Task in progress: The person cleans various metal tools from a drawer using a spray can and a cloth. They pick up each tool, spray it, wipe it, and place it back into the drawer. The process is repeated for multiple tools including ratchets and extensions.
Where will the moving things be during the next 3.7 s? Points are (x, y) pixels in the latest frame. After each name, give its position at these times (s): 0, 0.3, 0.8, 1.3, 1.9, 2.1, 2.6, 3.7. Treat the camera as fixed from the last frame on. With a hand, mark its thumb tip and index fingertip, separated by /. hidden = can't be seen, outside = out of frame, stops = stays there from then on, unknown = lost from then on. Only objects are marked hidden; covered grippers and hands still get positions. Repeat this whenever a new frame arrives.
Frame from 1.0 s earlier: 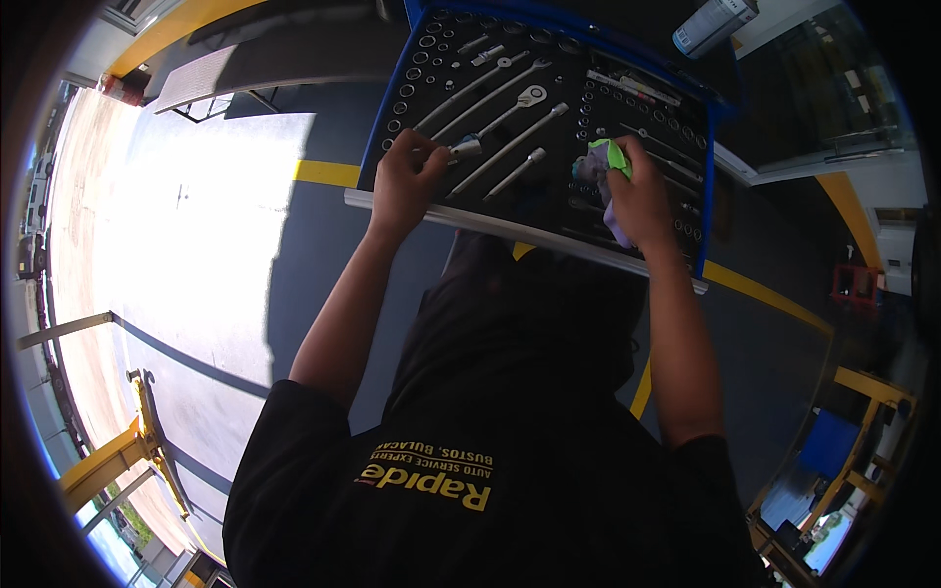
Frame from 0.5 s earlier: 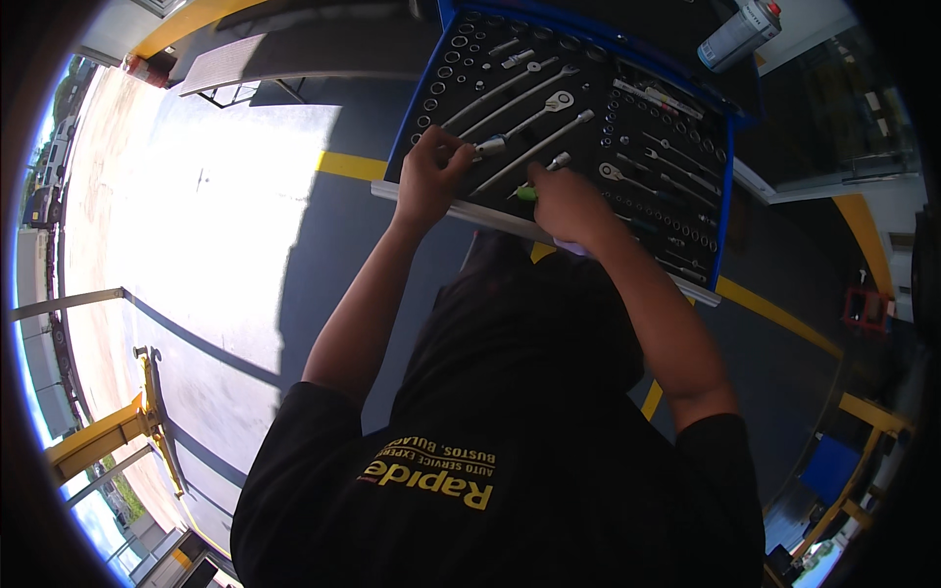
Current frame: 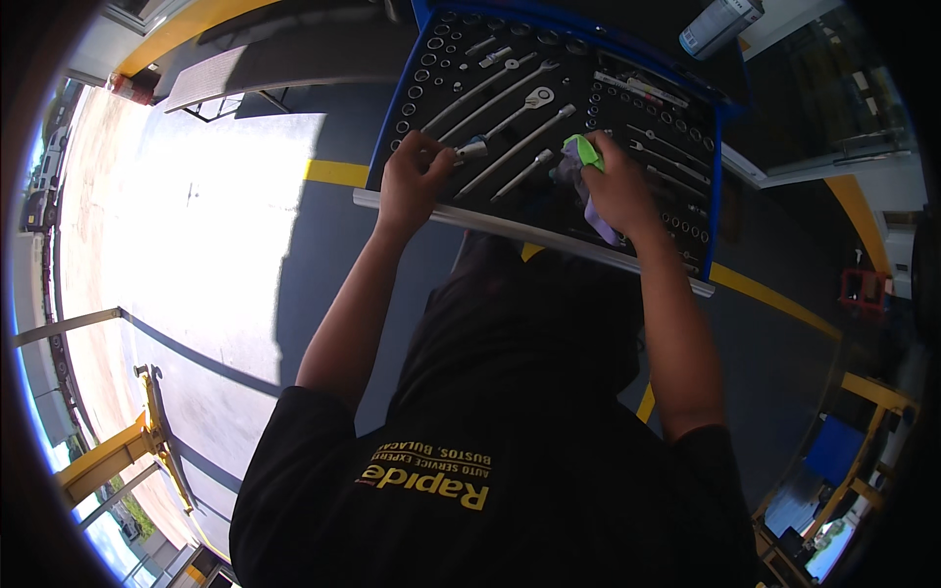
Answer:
green and purple cloth: (585, 176) (538, 194) (503, 203) (565, 151) (563, 278) (633, 296) (649, 279) (651, 259)
chrome socket tool: (470, 150) (468, 149) (470, 149) (297, 101) (483, 138) (497, 162) (521, 207) (524, 200)
left hand: (450, 152)/(436, 151) (448, 151)/(436, 151) (447, 149)/(435, 149) (284, 123)/(292, 128) (460, 133)/(453, 129) (523, 186)/(509, 170) (548, 201)/(547, 190) (537, 189)/(521, 180)
right hand: (587, 174)/(584, 152) (541, 187)/(538, 162) (511, 203)/(500, 191) (564, 141)/(552, 123) (577, 240)/(564, 226) (666, 269)/(655, 259) (682, 254)/(673, 244) (679, 228)/(671, 221)

